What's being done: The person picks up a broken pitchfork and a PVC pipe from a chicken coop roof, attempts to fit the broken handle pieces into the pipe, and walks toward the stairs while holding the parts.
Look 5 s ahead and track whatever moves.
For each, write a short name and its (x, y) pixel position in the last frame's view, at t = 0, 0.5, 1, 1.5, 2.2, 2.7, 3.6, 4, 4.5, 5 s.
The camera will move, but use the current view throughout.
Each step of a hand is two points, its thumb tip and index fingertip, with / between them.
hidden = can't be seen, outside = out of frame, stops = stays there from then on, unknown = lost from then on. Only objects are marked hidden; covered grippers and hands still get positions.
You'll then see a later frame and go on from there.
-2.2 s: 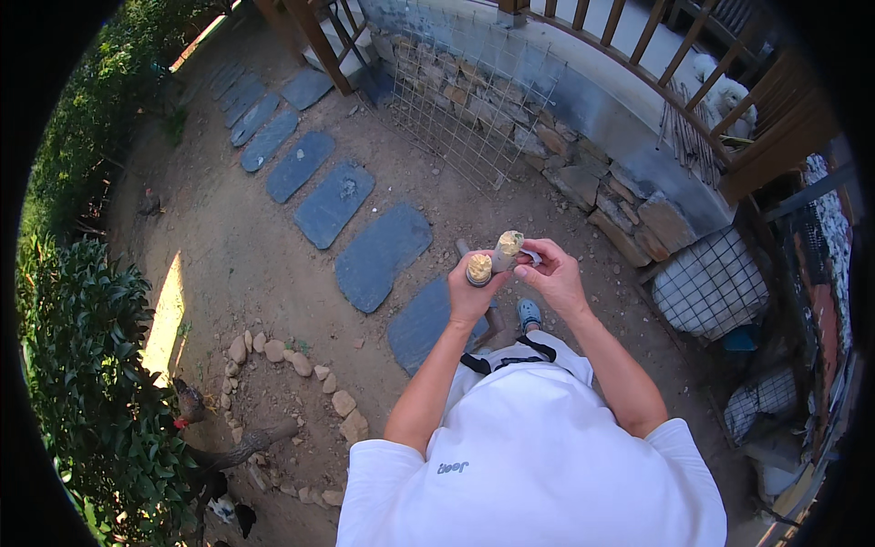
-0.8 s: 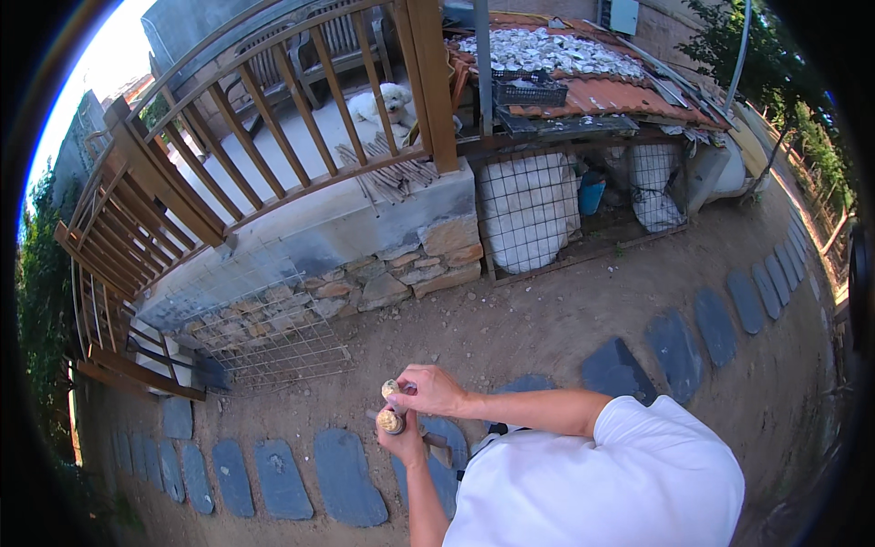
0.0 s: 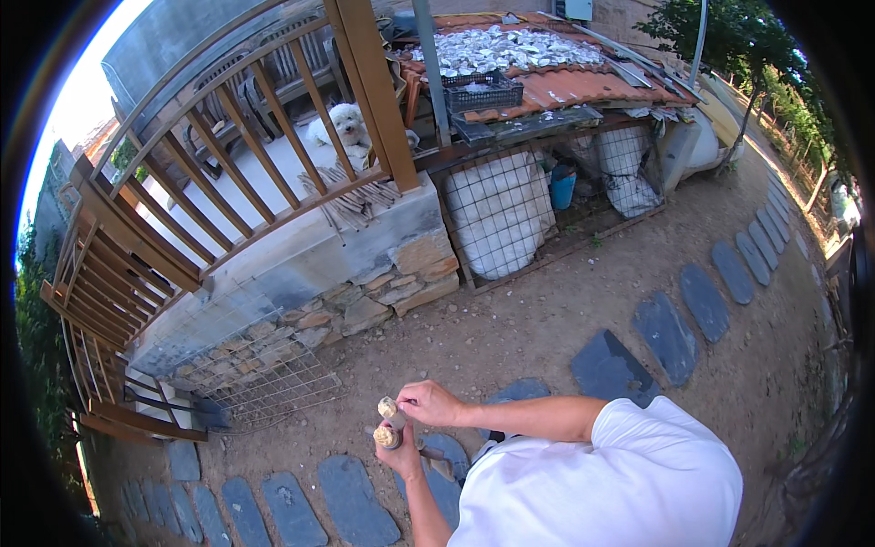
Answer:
metal pitchfork head with broken stub: (414, 451) (400, 466) (408, 467) (397, 485) (389, 513) (384, 490) (379, 479) (388, 489) (400, 505) outside
long pale broken wooden handle: (395, 416) (390, 435) (399, 439) (391, 456) (390, 490) (380, 462) (371, 449) (380, 459) (405, 471) (333, 393)
strip of whitish tape: (397, 429) (403, 433) (406, 423) (395, 455) (351, 476) (367, 508) (424, 394) (410, 454) hidden hidden
left hand: (409, 422)/(394, 421) (407, 445)/(389, 448) (413, 446)/(390, 440) (407, 465)/(387, 454) (403, 500)/(384, 483) (393, 471)/(375, 467) (386, 456)/(366, 454) (393, 467)/(373, 463) (409, 487)/(385, 482) (419, 535)/(407, 536)
right hand: (402, 405)/(401, 402) (403, 429)/(401, 432) (402, 432)/(403, 432) (397, 455)/(399, 454) (350, 468)/(350, 470) (383, 505)/(384, 501) (416, 383)/(412, 379) (418, 453)/(390, 439) (419, 489)/(403, 480) (311, 402)/(315, 390)

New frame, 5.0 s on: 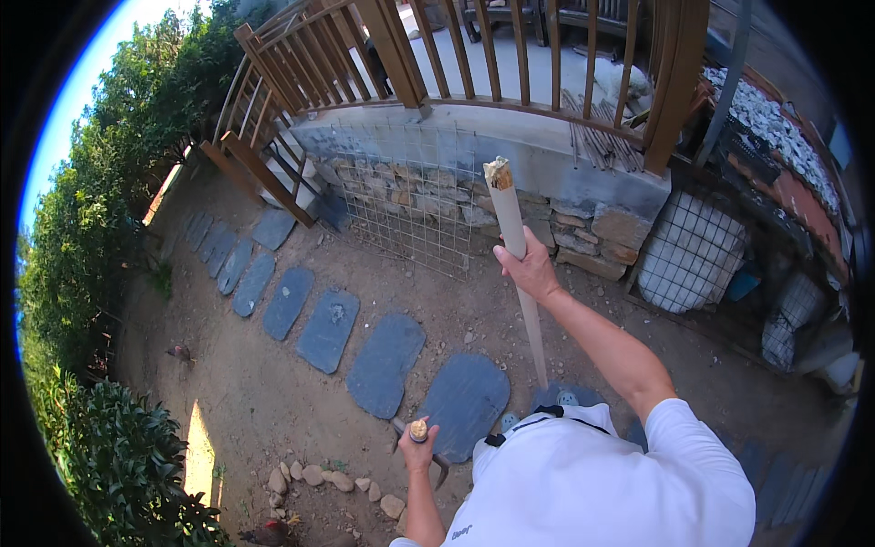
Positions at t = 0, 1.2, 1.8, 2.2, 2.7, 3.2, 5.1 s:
metal pitchfork head with broken stub: (420, 446) (449, 417) (488, 381) (498, 376) (515, 350) (514, 334) (477, 349)
long pale broken wooden handle: (520, 260) (597, 333) (606, 374) (601, 379) (595, 378) (565, 380) (574, 356)
left hand: (436, 428)/(426, 420) (467, 404)/(449, 395) (509, 407)/(486, 377) (525, 399)/(504, 367) (556, 397)/(537, 365) (553, 411)/(544, 369) (482, 367)/(469, 337)
right hand: (496, 250)/(505, 245) (579, 351)/(575, 338) (579, 377)/(574, 366) (578, 397)/(571, 374) (575, 396)/(565, 373) (560, 389)/(553, 372) (567, 374)/(563, 360)

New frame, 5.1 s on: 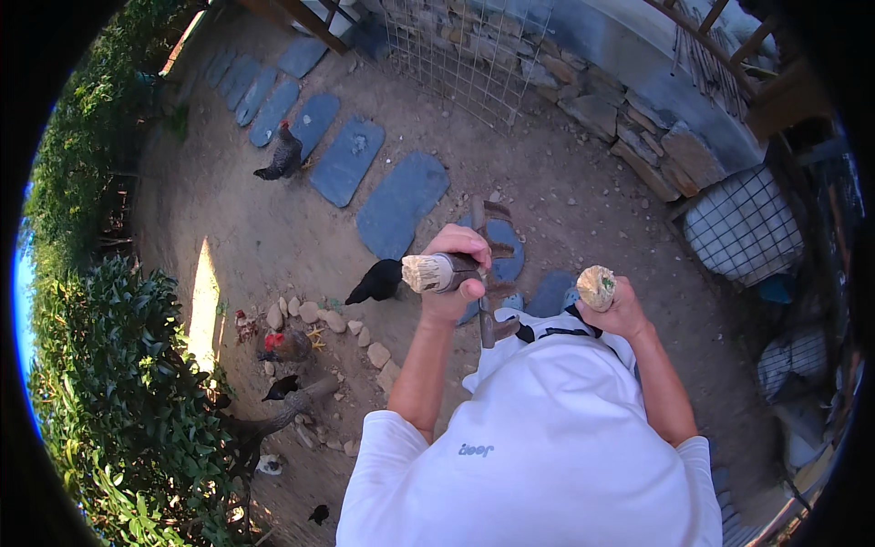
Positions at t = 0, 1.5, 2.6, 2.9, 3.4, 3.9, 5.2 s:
metal pitchfork head with broken stub: (481, 271) (440, 266) (431, 270) (433, 282) (446, 298) (450, 303) (476, 283)
long pale broken wooden handle: (596, 294) (630, 332) (625, 327) (635, 320) (645, 309) (641, 315) (568, 293)
left hand: (481, 300)/(476, 248) (498, 289)/(494, 269) (484, 309)/(487, 290) (489, 320)/(491, 301) (500, 329)/(499, 310) (505, 323)/(502, 304) (524, 313)/(539, 294)
right hand: (581, 311)/(582, 293) (613, 334)/(614, 322) (593, 327)/(599, 313) (599, 322)/(602, 310) (608, 315)/(608, 306) (606, 316)/(608, 303) (548, 320)/(537, 287)

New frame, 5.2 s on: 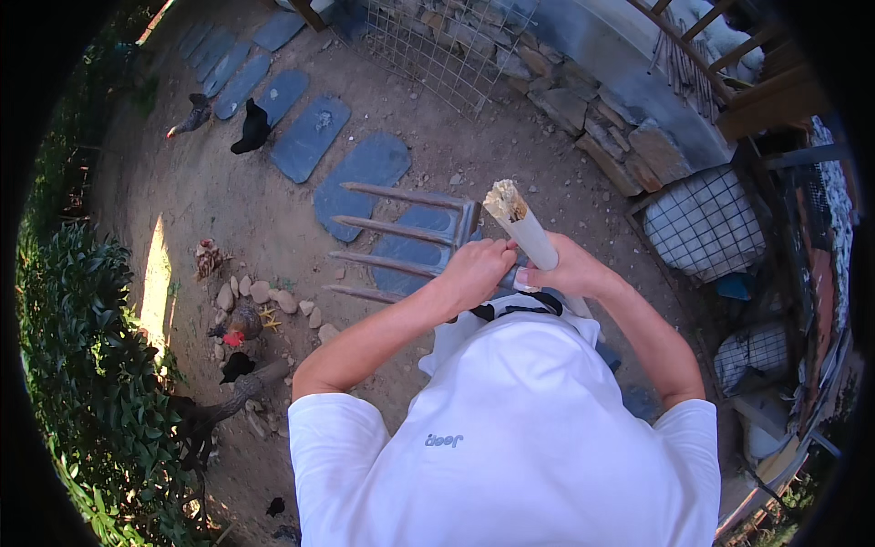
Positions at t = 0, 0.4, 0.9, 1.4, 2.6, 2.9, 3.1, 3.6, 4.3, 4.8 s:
metal pitchfork head with broken stub: (444, 246) (448, 240) (437, 223) (377, 218) (509, 199) (585, 213) (655, 244) (760, 310) (784, 380) (792, 401)
long pale broken wooden handle: (543, 254) (547, 251) (624, 209) (558, 243) (590, 299) (641, 356) (658, 377) (663, 437) (671, 479) (714, 490)
left hand: (493, 279)/(509, 260) (499, 271)/(517, 252) (469, 231)/(462, 193) (281, 243)/(297, 189) (504, 219)/(499, 172) (594, 243)/(588, 199) (661, 271)/(657, 229) (761, 326)/(762, 302) (780, 391)/(787, 384) (791, 406)/(795, 399)
right hand: (522, 280)/(510, 248) (529, 271)/(521, 247) (587, 202)/(585, 182) (544, 262)/(545, 248) (572, 296)/(580, 287) (633, 339)/(637, 342) (655, 360)/(654, 364) (669, 425)/(669, 432) (676, 476)/(675, 481) (719, 482)/(718, 485)

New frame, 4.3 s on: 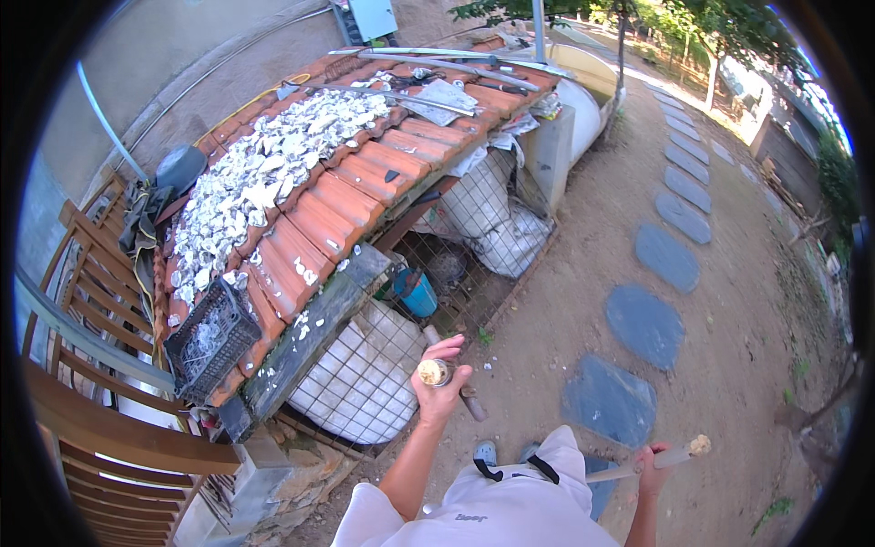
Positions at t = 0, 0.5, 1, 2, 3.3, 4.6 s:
metal pitchfork head with broken stub: (448, 373) (496, 264) (502, 220) (498, 161) (489, 161) (501, 128)
long pale broken wooden handle: (648, 464) (681, 295) (637, 197) (553, 139) stops
left hand: (473, 368)/(456, 352) (509, 252)/(493, 245) (507, 206)/(493, 204) (494, 154)/(485, 160) (484, 153)/(476, 158) (498, 117)/(479, 132)
right hand: (647, 450)/(654, 448) (668, 294)/(672, 293) (626, 201)/(630, 202) (544, 146)/(547, 147) (549, 136)/(552, 132) (521, 97)/(515, 96)

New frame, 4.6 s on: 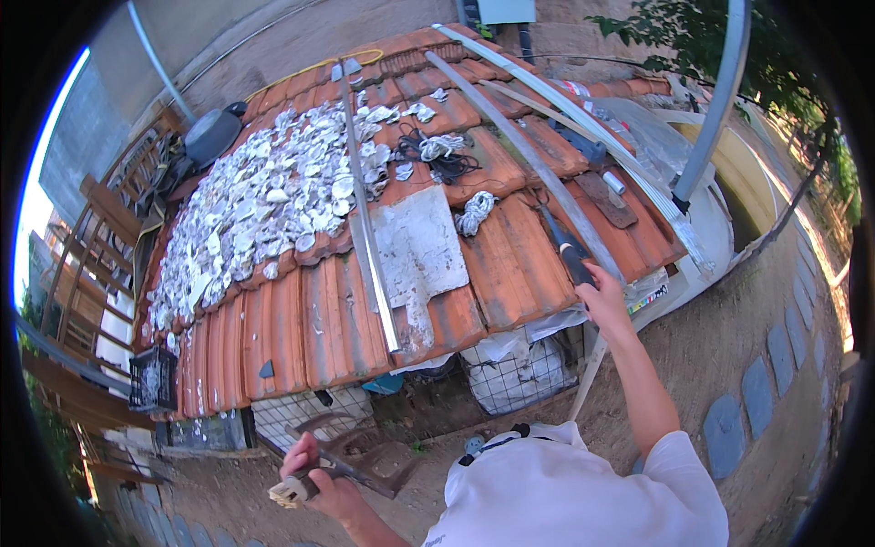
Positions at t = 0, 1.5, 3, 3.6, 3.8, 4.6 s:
metal pitchfork head with broken stub: (342, 465) (298, 403) (319, 400) (315, 401) (314, 403) (288, 509)
small hand rake with black grip: (562, 242) (402, 374) (347, 425) (342, 383) (337, 345) (337, 350)
left hand: (319, 471)/(301, 454) (273, 454)/(263, 412) (321, 420)/(297, 401) (302, 436)/(299, 404) (305, 428)/(299, 406) (290, 511)/(272, 501)
right hand: (581, 286)/(580, 267) (460, 419)/(455, 382) (403, 471)/(391, 424) (392, 423)/(389, 377) (380, 377)/(380, 339) (375, 380)/(365, 336)

